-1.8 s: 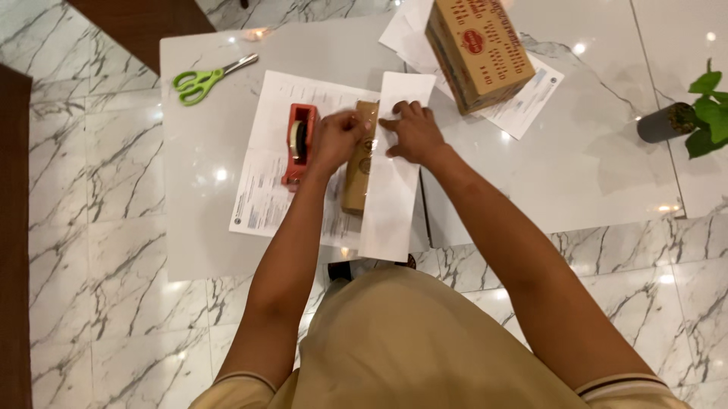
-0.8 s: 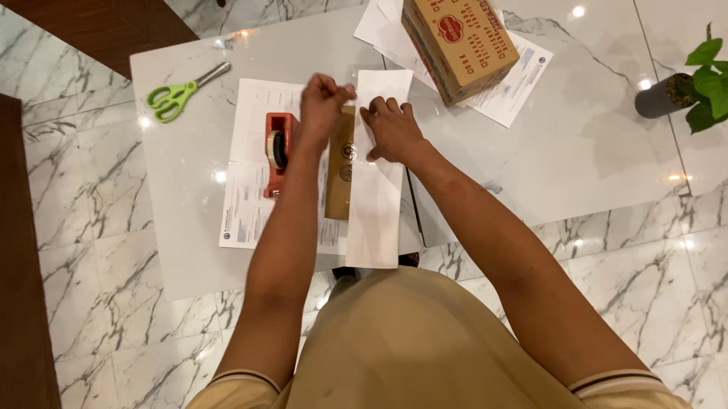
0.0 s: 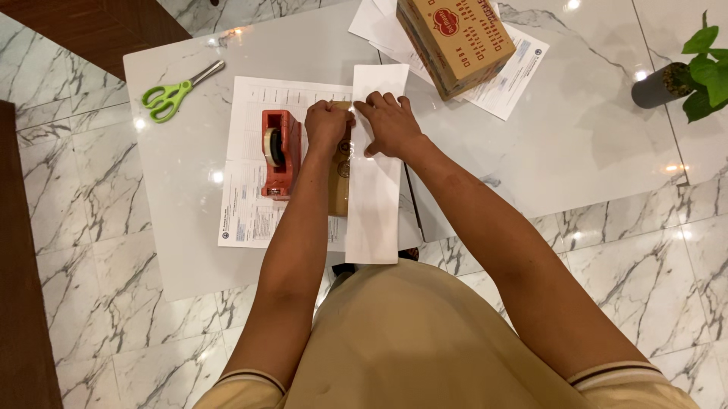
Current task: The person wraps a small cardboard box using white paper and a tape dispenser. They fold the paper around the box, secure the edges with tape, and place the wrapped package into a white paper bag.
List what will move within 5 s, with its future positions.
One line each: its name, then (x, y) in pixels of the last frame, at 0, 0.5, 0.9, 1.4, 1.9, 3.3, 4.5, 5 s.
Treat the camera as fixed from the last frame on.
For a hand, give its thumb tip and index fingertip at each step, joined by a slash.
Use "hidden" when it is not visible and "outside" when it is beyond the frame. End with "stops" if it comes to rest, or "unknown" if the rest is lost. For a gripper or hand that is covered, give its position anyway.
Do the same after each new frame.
white wrapping paper sheet: (324, 168) (326, 170) (324, 174) (320, 172) (307, 178) (294, 181) stops
left hand: (349, 116)/(341, 117) (351, 117)/(341, 120) (356, 137)/(332, 139) (350, 126)/(323, 128) (250, 194)/(254, 193) (268, 205)/(275, 214) (265, 212)/(255, 214) (246, 183)/(249, 186)
right hand: (371, 160)/(359, 106) (372, 161)/(354, 111) (373, 163)/(353, 107) (370, 159)/(357, 102) (348, 215)/(354, 180) (328, 219)/(338, 192) (333, 220)/(339, 190) (353, 200)/(340, 175)

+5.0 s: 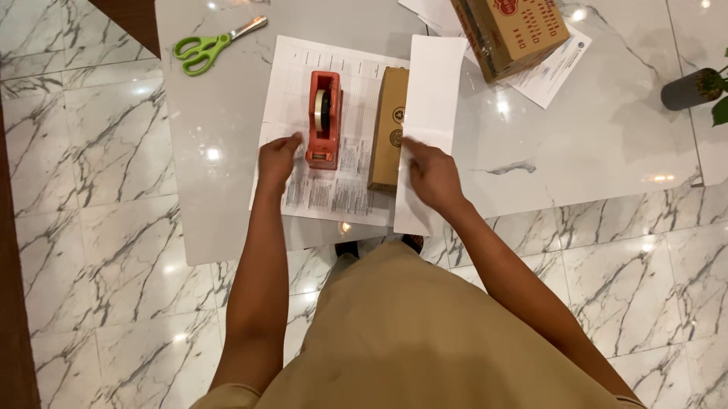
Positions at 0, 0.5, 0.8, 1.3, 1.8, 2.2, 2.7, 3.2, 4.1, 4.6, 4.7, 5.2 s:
small brown cardboard box: (390, 128) (393, 124) (398, 126) (398, 126) (398, 126) (404, 121) (402, 118) (400, 118) (401, 118) (399, 123) (398, 124) (396, 131)
white wrapping paper sheet: (358, 133) (360, 138) (366, 133) (366, 133) (366, 133) (378, 125) (384, 122) (385, 123) (384, 119) (380, 125) (377, 127) (380, 138)
red tape dispenser: (324, 119) (324, 119) (328, 121) (328, 120) (339, 114) stops
left hand: (299, 139)/(298, 144) (315, 155)/(319, 157) (319, 169)/(318, 174) (320, 171)/(315, 173) (323, 168)/(317, 170) (400, 134)/(398, 134) (412, 131)/(393, 134) (411, 122)/(392, 125) (409, 140)/(394, 145) (399, 157)/(375, 140) (406, 149)/(376, 127) (382, 84)/(369, 93)
right hand: (414, 162)/(404, 135) (392, 164)/(377, 139) (352, 176)/(327, 152) (335, 189)/(325, 160) (370, 167)/(356, 137) (427, 144)/(426, 122) (421, 156)/(429, 113) (420, 155)/(427, 114) (423, 150)/(417, 121) (406, 155)/(419, 117) (398, 164)/(427, 112) (392, 179)/(430, 116)

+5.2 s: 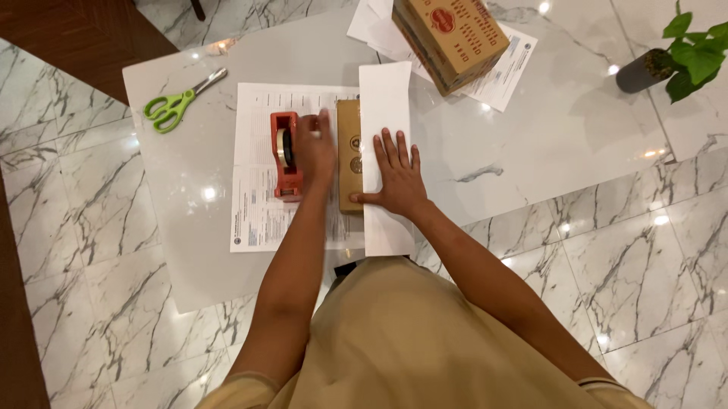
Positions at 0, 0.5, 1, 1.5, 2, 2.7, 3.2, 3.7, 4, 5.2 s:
small brown cardboard box: (350, 155) (354, 151) (353, 153) (343, 149) (379, 150) (382, 154) (379, 157) hidden hidden hidden
white wrapping paper sheet: (333, 165) (330, 160) (324, 162) (318, 170) (351, 171) (388, 159) (397, 158) (396, 140) (394, 145) (401, 129)
red tape dispenser: (287, 156) (293, 148) (275, 156) (178, 194) (188, 190) stops
left hand: (326, 114)/(318, 124) (311, 187)/(265, 167) (284, 189)/(237, 172) (202, 223)/(148, 217) (283, 198)/(248, 201) (358, 138)/(353, 120) (373, 137)/(350, 101) (411, 120)/(389, 79) (440, 130)/(410, 99) (433, 153)/(397, 118)
right hand: (352, 202)/(378, 137) (347, 167)/(367, 122) (349, 165)/(355, 129) (342, 202)/(340, 163) (377, 200)/(380, 163) (401, 148)/(399, 144) (397, 116)/(386, 116) (397, 81)/(389, 76) (392, 90)/(405, 108) (355, 51)/(344, 38)

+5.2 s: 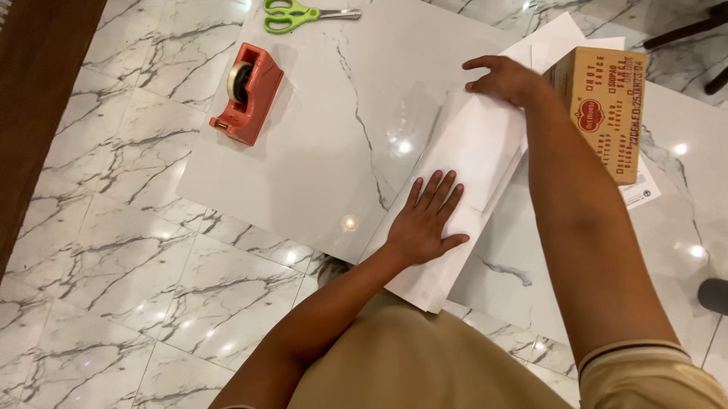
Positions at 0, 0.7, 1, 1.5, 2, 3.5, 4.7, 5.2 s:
white wrapping paper sheet: (457, 187) (445, 209) (427, 199) (432, 202) (418, 181) (401, 181) (417, 211) (421, 217)
left hand: (468, 237)/(460, 184) (442, 227)/(453, 188) (453, 230)/(462, 190) (440, 195)/(460, 174) (380, 226)/(372, 201) (425, 227)/(420, 179) (278, 186)/(277, 183) (338, 231)/(356, 221)
right hand: (470, 90)/(469, 69) (504, 231)/(500, 212) (467, 217)/(475, 198) (442, 220)/(471, 200) (439, 205)/(454, 193) (449, 155)/(446, 173) (384, 178)/(412, 174) (388, 175)/(408, 177)

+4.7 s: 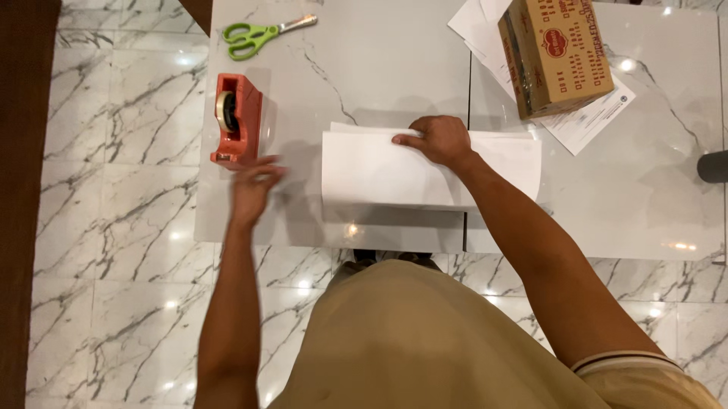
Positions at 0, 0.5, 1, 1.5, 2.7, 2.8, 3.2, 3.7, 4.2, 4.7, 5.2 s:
white wrapping paper sheet: (430, 168) (436, 172) (434, 178) (431, 182) (433, 171) (433, 176) (426, 174) (431, 175) (426, 164) (407, 148) (403, 150)
left hand: (295, 179)/(292, 178) (361, 209)/(376, 194) (442, 181)/(423, 139) (438, 186)/(414, 148) (444, 186)/(424, 141) (443, 186)/(429, 142) (443, 185)/(423, 142) (431, 177)/(419, 142) (397, 145)/(388, 133) (368, 153)/(361, 156) (361, 163)/(363, 162)
right hand: (393, 144)/(415, 138) (396, 140)/(412, 141) (406, 135)/(412, 139) (493, 145)/(503, 152) (502, 208)/(515, 174) (441, 236)/(441, 186) (482, 211)/(489, 160) (408, 236)/(436, 184) (398, 185)/(434, 157) (391, 161)/(401, 133) (379, 184)/(402, 110)

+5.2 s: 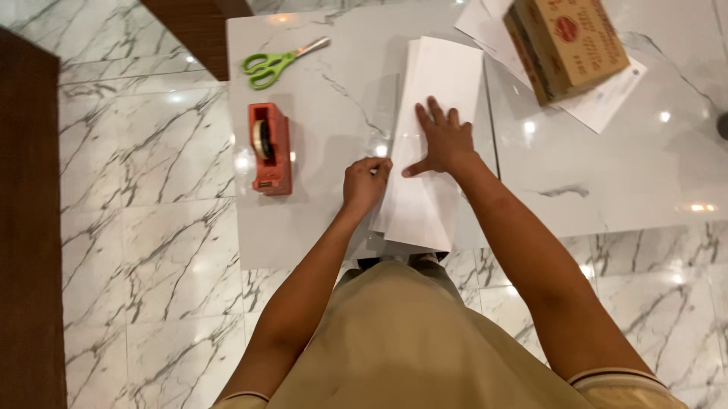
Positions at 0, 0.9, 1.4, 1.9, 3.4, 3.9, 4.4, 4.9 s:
red tape dispenser: (270, 148) (332, 135) (337, 135) stops
left hand: (389, 164)/(389, 162) (347, 177)/(311, 154) (332, 144)/(331, 153) (333, 135)/(333, 151) (336, 170)/(338, 187) (338, 183)/(327, 178) (377, 162)/(380, 163) (381, 135)/(373, 127)
right hand: (407, 182)/(420, 105) (397, 179)/(413, 102) (394, 178)/(411, 102) (393, 177)/(412, 101) (391, 160)/(410, 100) (406, 134)/(412, 101) (400, 145)/(400, 125) (391, 161)/(394, 127)

